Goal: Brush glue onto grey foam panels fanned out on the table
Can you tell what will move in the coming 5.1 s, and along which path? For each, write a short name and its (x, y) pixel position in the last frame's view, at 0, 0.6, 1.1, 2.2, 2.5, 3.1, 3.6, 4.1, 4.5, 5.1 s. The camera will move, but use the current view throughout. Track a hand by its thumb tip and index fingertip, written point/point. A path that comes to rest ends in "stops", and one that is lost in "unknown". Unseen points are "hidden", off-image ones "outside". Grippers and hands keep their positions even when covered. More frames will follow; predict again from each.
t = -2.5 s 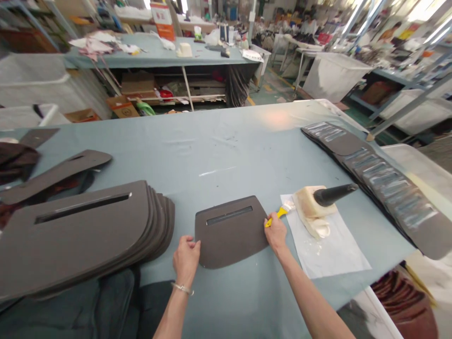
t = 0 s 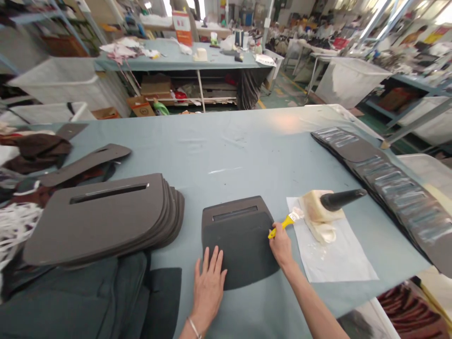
yellow-handled glue brush: (285, 223) (247, 203) outside outside (95, 263) (99, 199) (105, 186) (141, 197) (137, 199) (223, 219)
grey slotted foam panel: (100, 217) (100, 217) (100, 217) (100, 217) (100, 217) (100, 217) (100, 217) (100, 217) (86, 219) (167, 258)
dark green fabric piece: (242, 250) (217, 254) stops
left hand: (222, 270)/(225, 251) (153, 259)/(152, 242) (66, 262)/(72, 246) outside outside/(14, 242) (44, 245)/(49, 230) (44, 245)/(47, 230) (106, 207)/(114, 200) (102, 197)/(116, 200) (82, 278)/(101, 259)
right hand: (275, 233)/(273, 226) (238, 214)/(243, 203) outside outside (87, 261)/(97, 258) (88, 196)/(100, 195) (98, 184)/(108, 187) (130, 199)/(139, 193) (118, 206)/(127, 208) unknown

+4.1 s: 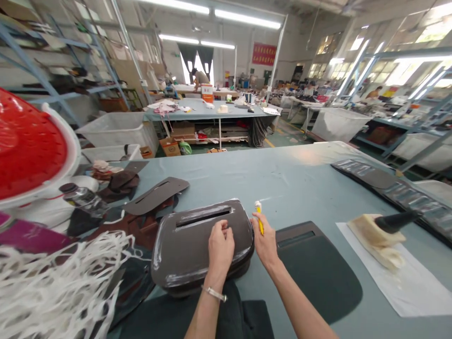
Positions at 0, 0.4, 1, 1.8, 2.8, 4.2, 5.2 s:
yellow-handled glue brush: (260, 218) (261, 220) (314, 239) (367, 259) (361, 256) (372, 253) (369, 269)
grey slotted foam panel: (201, 242) (201, 242) (282, 277) (316, 282) (314, 280) (322, 275) (311, 255)
dark green fabric piece: (166, 320) (166, 320) (166, 320) (166, 320) (166, 320) (166, 320) (321, 309)
left hand: (230, 229)/(229, 223) (237, 219)/(236, 222) (284, 276)/(279, 264) (300, 283)/(284, 278) (296, 283)/(286, 274) (276, 310)/(260, 298) (335, 335)/(326, 308)
right hand: (255, 220)/(252, 216) (250, 225)/(250, 228) unknown

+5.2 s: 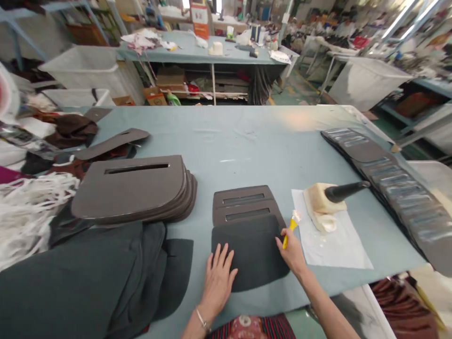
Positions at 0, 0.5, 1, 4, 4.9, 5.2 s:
yellow-handled glue brush: (290, 229) (299, 226) (290, 205) hidden (111, 148) (171, 154)
dark green fabric piece: (249, 252) (255, 251) (255, 249) (240, 204) stops
left hand: (231, 268)/(234, 251) (237, 261)/(240, 248) (222, 223)/(211, 215) (146, 230)/(149, 219) (109, 218)/(115, 204) (114, 215)/(120, 203)
right hand: (279, 239)/(281, 237) (288, 235)/(287, 231) (277, 216)/(280, 209) unknown

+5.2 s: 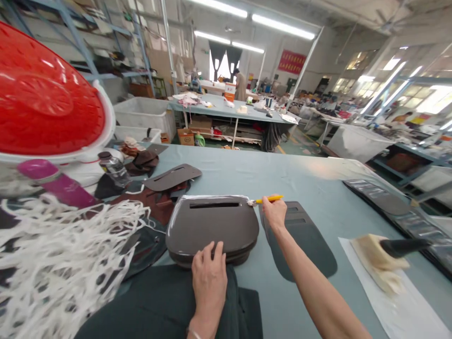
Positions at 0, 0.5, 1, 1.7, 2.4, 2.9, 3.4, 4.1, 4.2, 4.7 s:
yellow-handled glue brush: (265, 200) (196, 259) (238, 223) (203, 203) (269, 212) (282, 217) (352, 251) (343, 239) stops
grey slotted foam panel: (213, 225) (213, 225) (213, 225) (213, 225) (210, 226) (247, 226) (299, 263) (300, 254) stops
left hand: (222, 256)/(223, 243) (171, 230)/(177, 225) (192, 236)/(191, 227) (191, 237)/(192, 227) (254, 208)/(246, 207) (277, 225)/(274, 220) (304, 247)/(296, 241) (285, 249)/(272, 246) (283, 249)/(272, 246) (279, 250)/(272, 247)
right hand: (269, 200)/(266, 204) (199, 257)/(197, 259) (238, 222)/(237, 224) (207, 201)/(205, 202) (263, 214)/(259, 210) (277, 215)/(274, 217) (344, 250)/(346, 252) (334, 242)/(333, 241) (333, 242)/(332, 241) (330, 241)/(331, 240)

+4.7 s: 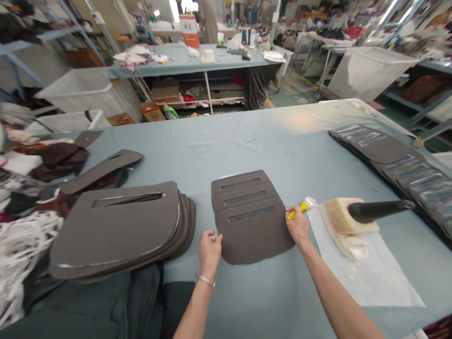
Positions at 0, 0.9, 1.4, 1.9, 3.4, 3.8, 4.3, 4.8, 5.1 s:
yellow-handled glue brush: (301, 208) (300, 209) (300, 207) (298, 203) (298, 226) (305, 221) (249, 210) (20, 247) outside
grey slotted foam panel: (255, 232) (253, 233) (255, 231) (255, 231) (249, 214) stops
dark green fabric piece: (78, 309) (78, 309) (78, 309) (78, 309) (258, 258) (259, 255) (248, 248) stops
left hand: (220, 235)/(214, 232) (222, 235)/(216, 232) (220, 236)/(216, 232) (222, 235)/(215, 232) (242, 278)/(242, 259) (245, 272)/(247, 254) (146, 273)/(140, 252) (85, 278)/(80, 268) (84, 276)/(84, 260)
right hand: (288, 213)/(290, 211) (290, 214)/(290, 212) (288, 213)/(289, 211) (287, 213)/(287, 210) (291, 238)/(288, 235) (297, 235)/(292, 228) (243, 218)/(245, 205) outside/(30, 240) outside

